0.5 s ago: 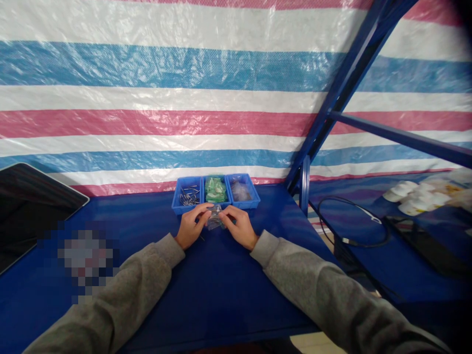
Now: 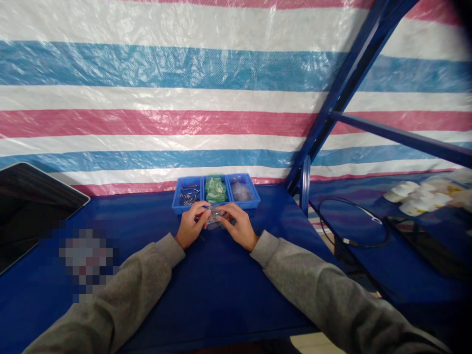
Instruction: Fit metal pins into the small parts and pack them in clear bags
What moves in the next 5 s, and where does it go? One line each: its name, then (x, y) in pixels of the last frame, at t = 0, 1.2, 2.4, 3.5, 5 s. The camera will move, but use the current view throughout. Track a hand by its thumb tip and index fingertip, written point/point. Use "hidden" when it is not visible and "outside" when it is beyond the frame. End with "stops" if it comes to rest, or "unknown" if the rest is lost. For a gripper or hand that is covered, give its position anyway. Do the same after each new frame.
left hand: (209, 213)/(210, 207) (214, 217)/(213, 222) (213, 217)/(214, 216) (209, 214)/(211, 210) (206, 212)/(206, 205)
right hand: (220, 218)/(216, 211) (223, 214)/(221, 219) stops

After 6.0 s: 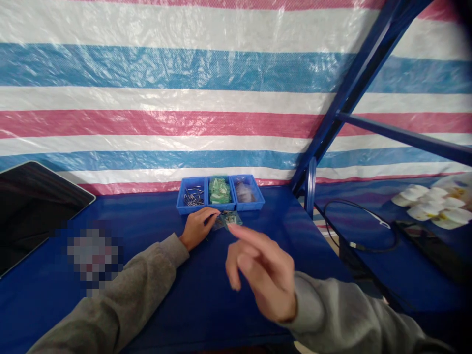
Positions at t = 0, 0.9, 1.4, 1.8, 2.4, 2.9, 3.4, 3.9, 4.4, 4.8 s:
small black part with metal pin: (209, 218) (205, 216) (206, 216) (207, 217) (207, 216) (220, 215) stops

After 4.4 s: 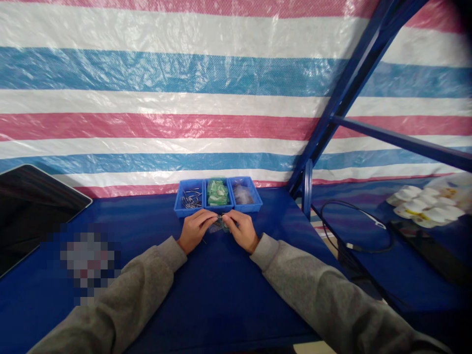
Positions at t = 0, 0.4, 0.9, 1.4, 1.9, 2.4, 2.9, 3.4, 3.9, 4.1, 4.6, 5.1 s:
left hand: (216, 220)/(219, 219) (216, 220)/(219, 219) (216, 221)/(218, 219) (214, 218)/(215, 217) (214, 218)/(220, 210) (215, 219)/(215, 215) (216, 220)/(217, 221) (215, 221)/(217, 222) (215, 221)/(213, 229) (216, 222)/(218, 224) (213, 221)/(219, 218) (216, 222)/(217, 222)

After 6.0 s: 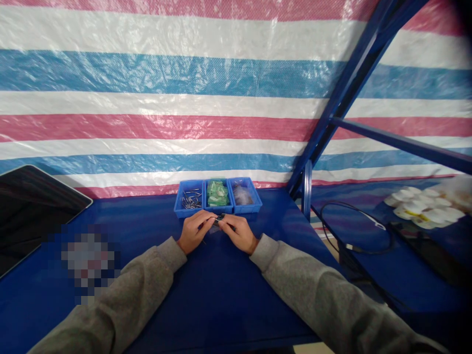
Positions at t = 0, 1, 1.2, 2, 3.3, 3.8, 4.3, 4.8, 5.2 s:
right hand: (221, 224)/(220, 233) (224, 220)/(223, 229) (224, 220)/(223, 229) (224, 221)/(223, 229) (225, 218)/(222, 218) stops

